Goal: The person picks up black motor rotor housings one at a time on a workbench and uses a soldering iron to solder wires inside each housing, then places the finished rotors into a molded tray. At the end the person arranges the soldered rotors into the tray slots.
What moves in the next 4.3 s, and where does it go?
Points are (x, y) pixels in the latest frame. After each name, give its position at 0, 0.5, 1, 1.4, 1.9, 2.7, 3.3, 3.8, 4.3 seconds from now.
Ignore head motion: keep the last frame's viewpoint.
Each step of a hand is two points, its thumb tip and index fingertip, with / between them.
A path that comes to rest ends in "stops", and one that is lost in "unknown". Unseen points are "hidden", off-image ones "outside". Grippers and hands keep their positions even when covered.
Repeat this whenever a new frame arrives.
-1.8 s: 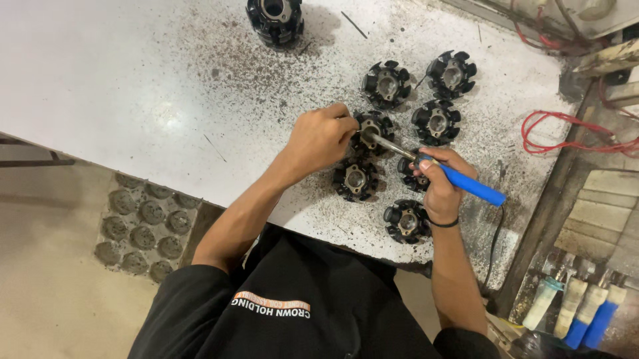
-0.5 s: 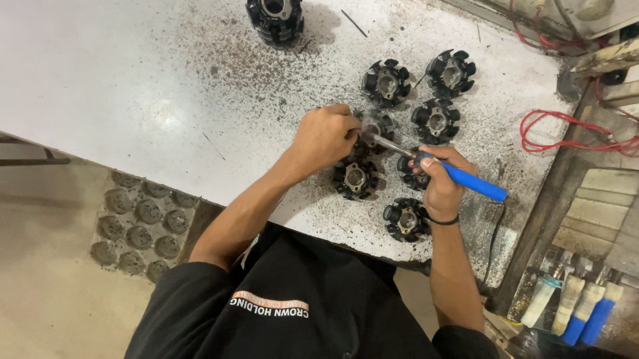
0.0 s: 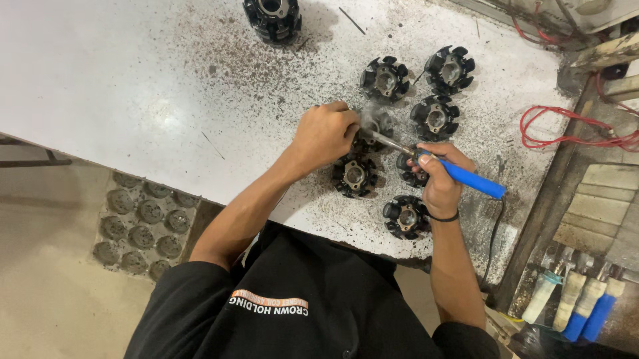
blue-handled soldering iron: (439, 165) (428, 224) (417, 220) (417, 219) (408, 231) (409, 232) (407, 234) (417, 234) (414, 216)
left hand: (354, 127)/(355, 125) (337, 185)/(346, 176) (335, 196)/(339, 185) (333, 194)/(335, 183) (333, 194)/(338, 185) (328, 197)/(331, 192) (328, 197)/(335, 187) (207, 167)/(216, 160) (292, 25)/outside
right hand: (427, 157)/(422, 148) (422, 217)/(416, 204) (409, 214)/(405, 202) (410, 213)/(405, 202) (399, 224)/(398, 213) (401, 228)/(398, 215) (400, 228)/(398, 216) (417, 232)/(414, 217) (414, 213)/(412, 199)

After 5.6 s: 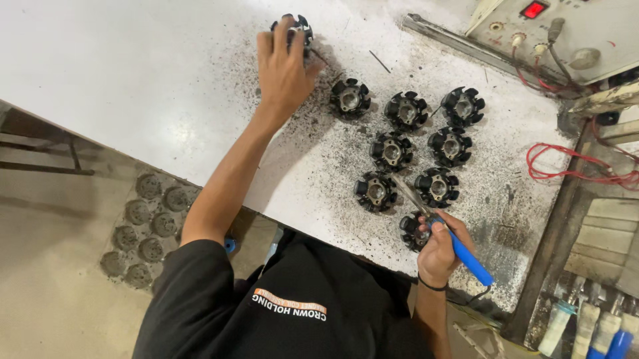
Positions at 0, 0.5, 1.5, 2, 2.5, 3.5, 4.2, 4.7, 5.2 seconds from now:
blue-handled soldering iron: (441, 229) (437, 228) (440, 232) (436, 236) (410, 232) (359, 200) (373, 158) (363, 143) (359, 140)
black motor rotor housing: (292, 34) (327, 156) (350, 129) stops
black motor rotor housing: hidden (292, 50) (297, 52) (301, 149) (328, 182) (329, 164) stops
left hand: (322, 68)/(305, 45) (315, 170)/(329, 159) (318, 78)/(299, 51) (292, 172)/(291, 148) (302, 174)/(309, 168) (283, 168)/(288, 159) (263, 103)/(268, 90) (299, 117)/(307, 107) (303, 122)/(309, 111)
right hand: (441, 225)/(440, 212) (439, 224)/(438, 212) (438, 228)/(439, 214) (433, 231)/(434, 218) (410, 231)/(407, 216) (359, 191)/(359, 188) (376, 158)/(376, 148) (364, 140)/(364, 130) (357, 130)/(357, 123)

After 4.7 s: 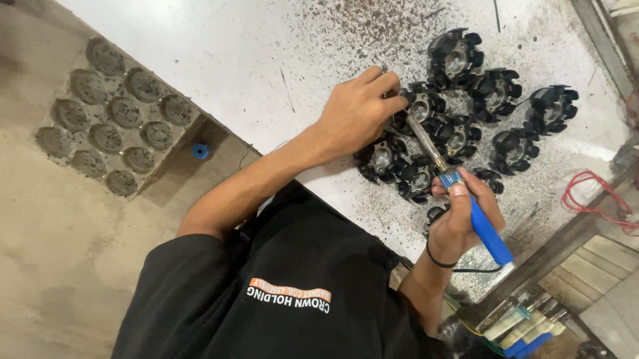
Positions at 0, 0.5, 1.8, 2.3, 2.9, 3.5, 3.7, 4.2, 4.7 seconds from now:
blue-handled soldering iron: (456, 186) (461, 189) (497, 127) (514, 131) (528, 139) (509, 139) (510, 136) (510, 136) (503, 136)
left hand: (381, 112)/(400, 105) (383, 118)/(398, 109) (421, 42)/(434, 39) (436, 54)/(444, 49) (459, 46)/(467, 45) (452, 55)/(459, 54) (458, 55)/(458, 54) (449, 49)/(447, 51) (449, 57)/(456, 55)
right hand: (462, 186)/(464, 170) (465, 179)/(464, 164) (504, 123)/(507, 109) (528, 123)/(518, 116) (536, 143)/(538, 124) (513, 137)/(513, 121) (514, 136)/(513, 121) (512, 135)/(513, 118) (503, 135)/(508, 119)

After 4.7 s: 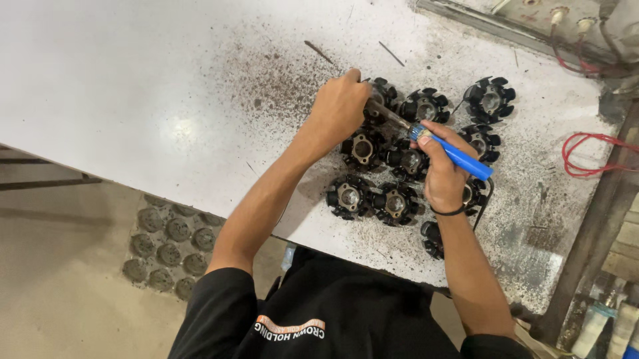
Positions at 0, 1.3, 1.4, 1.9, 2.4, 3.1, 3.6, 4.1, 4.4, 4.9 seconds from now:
blue-handled soldering iron: (427, 139) (454, 199) (432, 207) (417, 166) (402, 171) (419, 208) (415, 207) (416, 211) (423, 214) (418, 208)
left hand: (355, 99)/(362, 95) (340, 140)/(349, 138) (338, 156)/(351, 147) (351, 110)/(357, 107) (352, 109)/(355, 105) (341, 165)/(350, 160) (346, 167)/(350, 162) stops
right hand: (425, 138)/(424, 123) (448, 198)/(450, 180) (428, 206)/(429, 190) (414, 165)/(420, 149) (393, 172)/(404, 155) (416, 209)/(418, 194) (415, 210)/(417, 194) (416, 213)/(414, 194) (421, 216)/(421, 196) (417, 210)/(414, 191)

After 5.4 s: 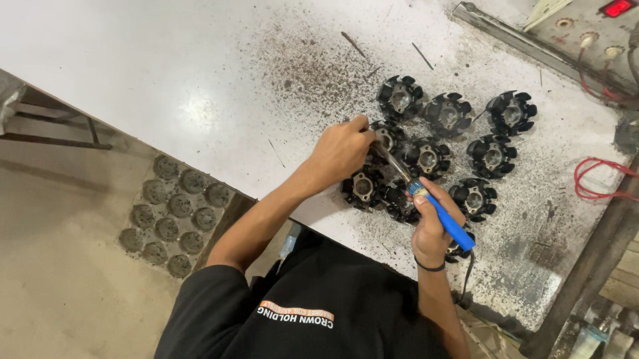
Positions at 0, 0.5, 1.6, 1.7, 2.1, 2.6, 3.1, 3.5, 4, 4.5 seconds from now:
blue-handled soldering iron: (422, 195) (427, 194) (430, 245) (420, 248) (417, 244) (413, 246) (423, 244) (423, 243) (468, 254) outside
left hand: (365, 141)/(368, 140) (358, 146)/(367, 140) (338, 187)/(349, 178) (343, 198)/(353, 189) (347, 199)/(352, 195) (347, 203)/(355, 196) (352, 202)/(357, 193) (351, 203)/(356, 192) (329, 198)/(333, 196) (296, 208)/(304, 206)
right hand: (421, 198)/(424, 179) (428, 199)/(430, 179) (430, 250)/(431, 228) (419, 254)/(419, 232) (417, 251)/(415, 230) (414, 252)/(412, 230) (423, 251)/(422, 229) (423, 250)/(420, 228) (471, 264)/(469, 240) outside

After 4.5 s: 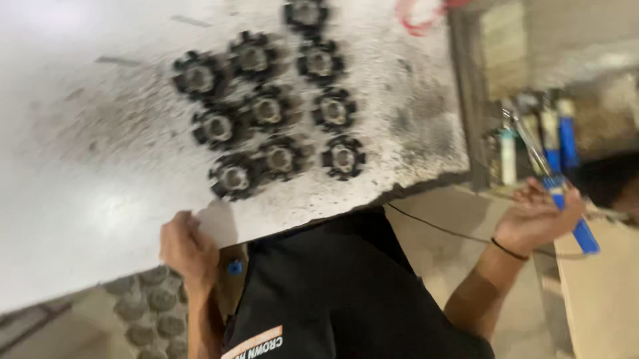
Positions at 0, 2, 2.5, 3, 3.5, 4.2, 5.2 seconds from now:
white test probes with red leads: hidden outside outside (557, 21) (406, 142) (377, 155) (368, 105)
left hand: (183, 220)/(189, 213) (226, 143)/(224, 130) (227, 147)/(224, 136) (211, 188)/(208, 180) (206, 208)/(206, 202) (202, 200)/(201, 195) (191, 203)/(192, 197)

